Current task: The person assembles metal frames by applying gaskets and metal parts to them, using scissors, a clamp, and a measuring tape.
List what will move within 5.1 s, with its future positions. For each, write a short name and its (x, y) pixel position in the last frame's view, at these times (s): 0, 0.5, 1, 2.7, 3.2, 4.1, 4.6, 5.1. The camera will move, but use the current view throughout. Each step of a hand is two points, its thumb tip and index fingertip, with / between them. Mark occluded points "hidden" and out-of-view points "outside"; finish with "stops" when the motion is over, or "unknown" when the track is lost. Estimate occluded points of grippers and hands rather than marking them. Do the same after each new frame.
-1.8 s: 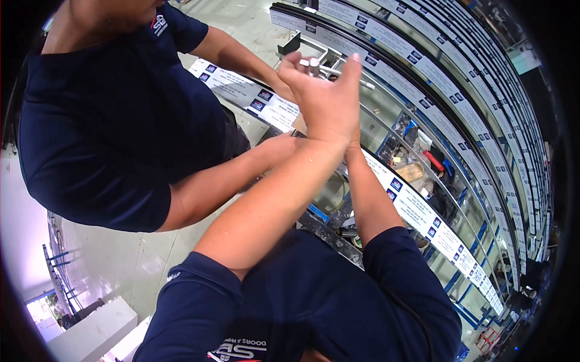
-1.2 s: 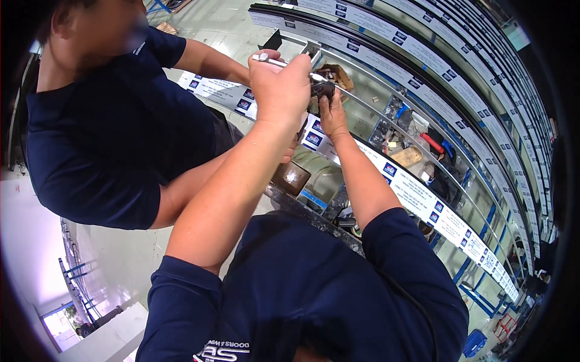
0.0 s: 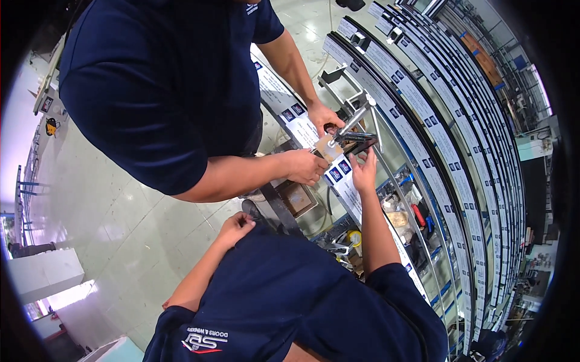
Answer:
yellow tape measure: (355, 239) hidden hidden (357, 240) (360, 251) (272, 177) (262, 144) (236, 97)
left hand: (254, 223)/(250, 219) (269, 223)/(266, 217) (268, 223)/(266, 216) (270, 231)/(278, 193) (276, 228)/(275, 210) (282, 182)/(285, 173) (260, 144)/(263, 142) (229, 106)/(238, 107)
right hand: (351, 155)/(369, 146) (351, 149)/(365, 144) (353, 158)/(369, 148) (345, 239)/(361, 238) (354, 253)/(366, 250) (337, 197)/(351, 175) (352, 197)/(372, 179) (350, 198)/(372, 180)

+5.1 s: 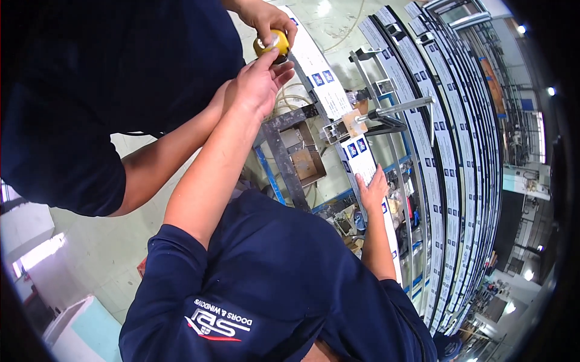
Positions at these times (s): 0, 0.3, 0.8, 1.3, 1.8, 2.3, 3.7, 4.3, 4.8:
yellow tape measure: (273, 45) outside outside hidden hidden hidden hidden hidden hidden
left hand: (278, 51)/(283, 55) (332, 120)/(319, 100) (284, 178)/(272, 173) (225, 201)/(219, 199) (237, 207)/(226, 199) (239, 203)/(229, 196) (197, 207)/(196, 209) (211, 273)/(212, 273) (226, 322)/(228, 321)
right hand: (357, 177)/(381, 165) (355, 175)/(379, 167) (358, 174)/(381, 168) (360, 174)/(382, 169) (361, 173)/(382, 168) (393, 215)/(387, 208) (221, 168)/(218, 163) (191, 173)/(191, 170) (241, 216)/(243, 210)

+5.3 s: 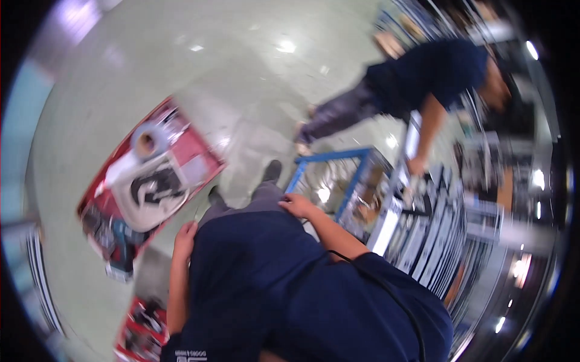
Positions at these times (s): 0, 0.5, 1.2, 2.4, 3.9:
left hand: (194, 225)/(196, 224) (255, 183)/(253, 181) (297, 189)/(295, 180) (281, 337)/(277, 334) outside
right hand: (280, 203)/(283, 198) (314, 235)/(314, 231) (302, 252)/(298, 245) (200, 296)/(195, 292) outside

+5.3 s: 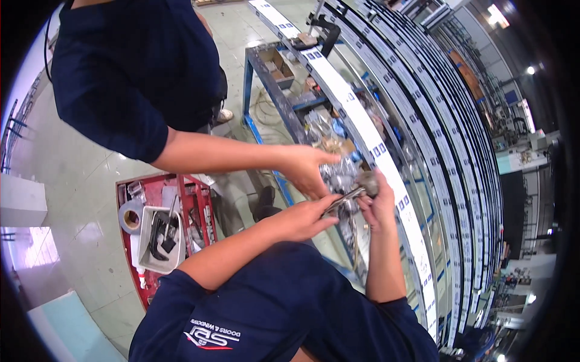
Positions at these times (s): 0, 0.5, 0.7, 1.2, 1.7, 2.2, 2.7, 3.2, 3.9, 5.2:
metal hammer with cylindrical head: (354, 193) (302, 125) (287, 77) (280, 60) (273, 55) (260, 46) (247, 19) (260, 2) (260, 2) hidden
left hand: (336, 225)/(339, 204) (288, 152)/(285, 149) (280, 110)/(288, 107) (281, 73)/(280, 77) (283, 60)/(282, 68) (279, 56)/(278, 55) (260, 40)/(263, 46) (261, 55)/(266, 60) (286, 57)/(295, 46) (288, 121)/(308, 125)
right hand: (382, 170)/(366, 178) (324, 81)/(335, 68) (304, 60)/(325, 44) (299, 57)/(323, 43) (299, 57)/(322, 44) (299, 55)/(322, 42) (299, 48)/(325, 42) (296, 51)/(323, 45) (310, 49)/(325, 45) (266, 170)/(268, 174)

